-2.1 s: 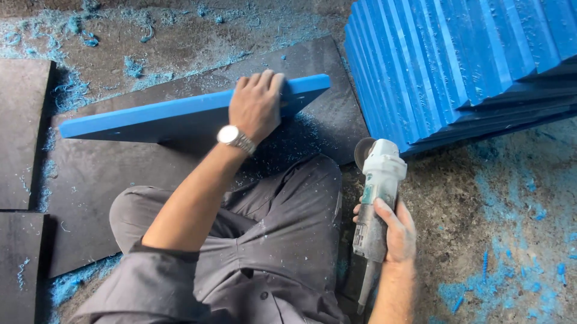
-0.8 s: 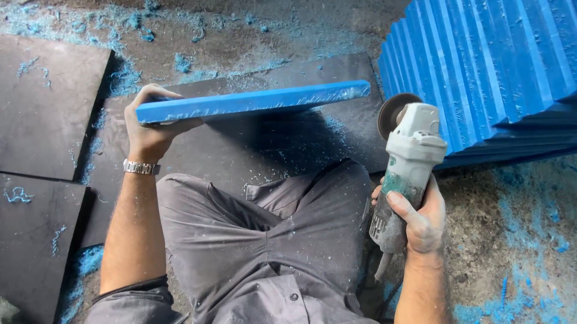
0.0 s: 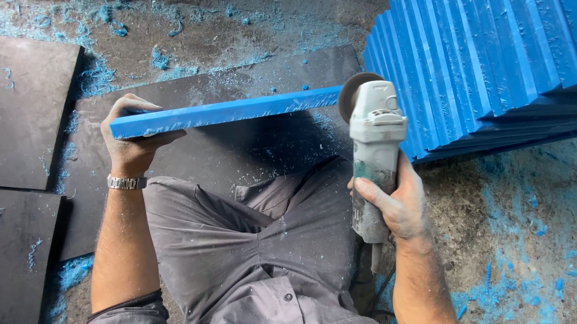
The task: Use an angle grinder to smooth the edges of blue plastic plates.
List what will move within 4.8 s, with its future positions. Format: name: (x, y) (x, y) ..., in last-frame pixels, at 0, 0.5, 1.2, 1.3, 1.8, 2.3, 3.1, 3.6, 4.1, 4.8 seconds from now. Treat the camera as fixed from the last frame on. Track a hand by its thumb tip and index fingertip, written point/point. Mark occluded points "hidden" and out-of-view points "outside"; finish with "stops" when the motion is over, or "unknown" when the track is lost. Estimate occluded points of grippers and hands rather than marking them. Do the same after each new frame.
white angle grinder: (375, 155) (355, 149) (317, 159) (284, 159) (336, 158) (299, 164) (260, 173) (231, 181) (193, 195) (179, 209)
left hand: (185, 130)/(159, 115) (184, 132)/(156, 112) (185, 130)/(157, 115) (185, 131)/(157, 115) (184, 132)/(154, 114) (181, 135)/(146, 116) (173, 134)/(142, 119) (173, 134)/(142, 119) (171, 133)/(142, 119) (169, 133)/(146, 123)
right hand: (358, 180)/(372, 145) (335, 179)/(354, 142) (303, 194)/(323, 153) (278, 201)/(299, 152) (315, 188)/(335, 149) (276, 197)/(296, 159) (240, 207)/(259, 170) (210, 222)/(232, 176) (183, 238)/(202, 179) (169, 249)/(189, 191)

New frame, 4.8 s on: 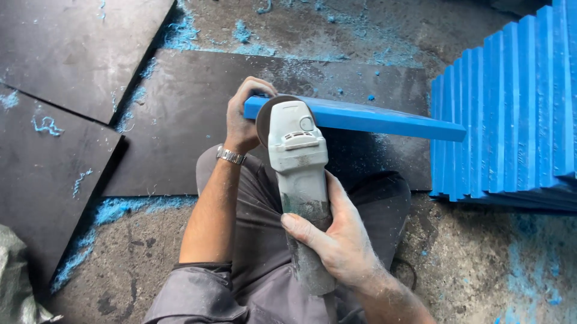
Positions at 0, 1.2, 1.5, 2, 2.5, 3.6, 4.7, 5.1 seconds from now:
white angle grinder: (299, 184) (334, 177) (405, 199) (409, 204) (514, 279) (465, 287) (461, 271) (461, 271)
blue plastic plate with four holes: (353, 117) (359, 118) (360, 116) (343, 119) (361, 112) (386, 112) (345, 157) (322, 163)
left hand: (285, 110)/(271, 95) (292, 118)/(277, 95) (289, 117)/(276, 95) (292, 121)/(274, 96) (313, 118)/(285, 83) (399, 94)/(378, 100) (416, 227)/(435, 216) (323, 254)/(319, 240)
right hand: (289, 219)/(306, 170) (328, 214)/(348, 161) (387, 224)/(393, 195) (407, 227)/(402, 197) (527, 315)/(503, 263) (431, 291)/(468, 292) (441, 182)/(412, 174) (414, 198)/(394, 179)

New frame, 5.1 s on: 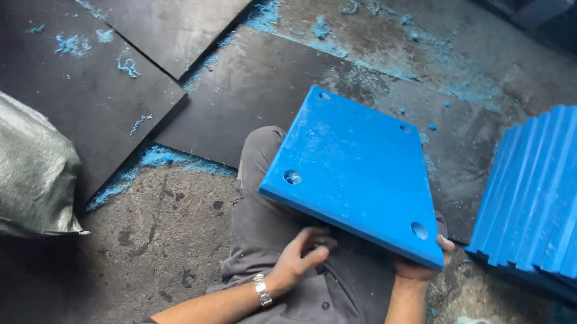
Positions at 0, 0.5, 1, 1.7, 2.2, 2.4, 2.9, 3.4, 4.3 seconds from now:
blue plastic plate with four holes: (356, 171) (327, 157) (252, 97) (211, 87) (198, 85) (208, 87) (213, 83) (220, 68) (227, 67)
left hand: (330, 254)/(330, 240) (284, 162)/(285, 159) (205, 99)/(207, 99) (160, 104)/(164, 99) (182, 132)/(165, 144) (199, 150)/(176, 162) (213, 138)/(195, 152) (258, 140)/(240, 114) (263, 137)/(243, 109)
right hand: (442, 237)/(427, 211) (417, 220)/(397, 200) (323, 138)/(314, 136) (276, 136)/(269, 135) (212, 179)/(214, 182) (225, 186)/(223, 187) (233, 179)/(227, 182) (238, 170)/(234, 173) (273, 186)/(266, 189)

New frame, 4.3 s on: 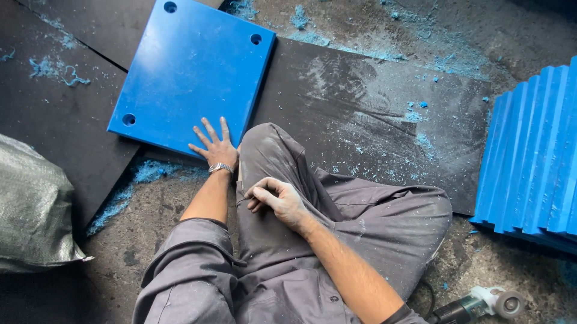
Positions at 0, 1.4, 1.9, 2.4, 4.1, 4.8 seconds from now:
blue plastic plate with four holes: (193, 76) (190, 92) stops
blue plastic plate with four holes: hidden hidden hidden outside (502, 182) (392, 149)
left hand: (245, 140)/(220, 115) (403, 188)/(401, 177) (451, 251)/(459, 234) (406, 213)/(407, 204) (311, 134)/(314, 126) (409, 188)/(406, 162)

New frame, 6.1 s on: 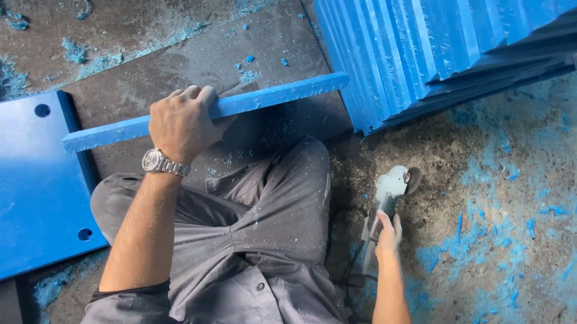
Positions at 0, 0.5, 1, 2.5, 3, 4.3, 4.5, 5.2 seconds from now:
white angle grinder: (387, 200) (379, 160) (384, 147) (370, 139) (346, 141) (318, 139) (274, 150) (238, 155)
left hand: (237, 114)/(209, 102) (234, 119)/(212, 105) (234, 120)/(215, 102) (232, 122)/(215, 103) (230, 122)/(215, 104) (163, 133)/(132, 124) (158, 131)/(126, 124) (157, 132)/(124, 119)
right hand: (378, 211)/(381, 208) (389, 197)/(366, 161) (365, 165)/(378, 143) (349, 156)/(364, 136) (326, 163)/(345, 140) (294, 161)/(311, 139) (257, 178)/(274, 150) (228, 186)/(241, 153)

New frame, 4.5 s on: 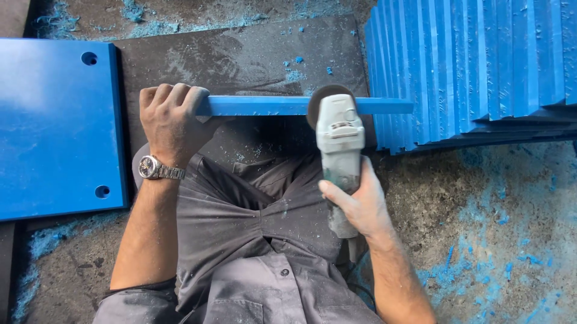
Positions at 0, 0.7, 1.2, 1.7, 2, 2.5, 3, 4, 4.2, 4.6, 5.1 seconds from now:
white angle grinder: (340, 160) (306, 157) (316, 160) (325, 166) (250, 161) (265, 159) (263, 161) (219, 193) (199, 189) (326, 187) (429, 192)
blue plastic plate with four holes: (284, 106) (284, 104) (282, 111) (282, 108) (286, 110) (284, 107) (286, 114) (292, 119) (286, 115) stops
left hand: (227, 114)/(203, 99) (225, 114)/(201, 94) (214, 119)/(180, 95) (214, 119)/(182, 99) (212, 116)/(182, 98) (208, 116)/(179, 96) (206, 118)/(180, 99) (208, 122)/(184, 105) (196, 119)/(178, 104) (213, 129)/(182, 107) (213, 122)/(165, 101)
right hand: (323, 184)/(340, 160) (294, 185)/(312, 156) (299, 184)/(315, 158) (305, 190)/(319, 165) (244, 193)/(257, 156) (255, 189)/(268, 156) (246, 192)/(260, 157) (210, 208)/(216, 184) (186, 200)/(200, 179) (321, 190)/(315, 178) (439, 190)/(418, 181)

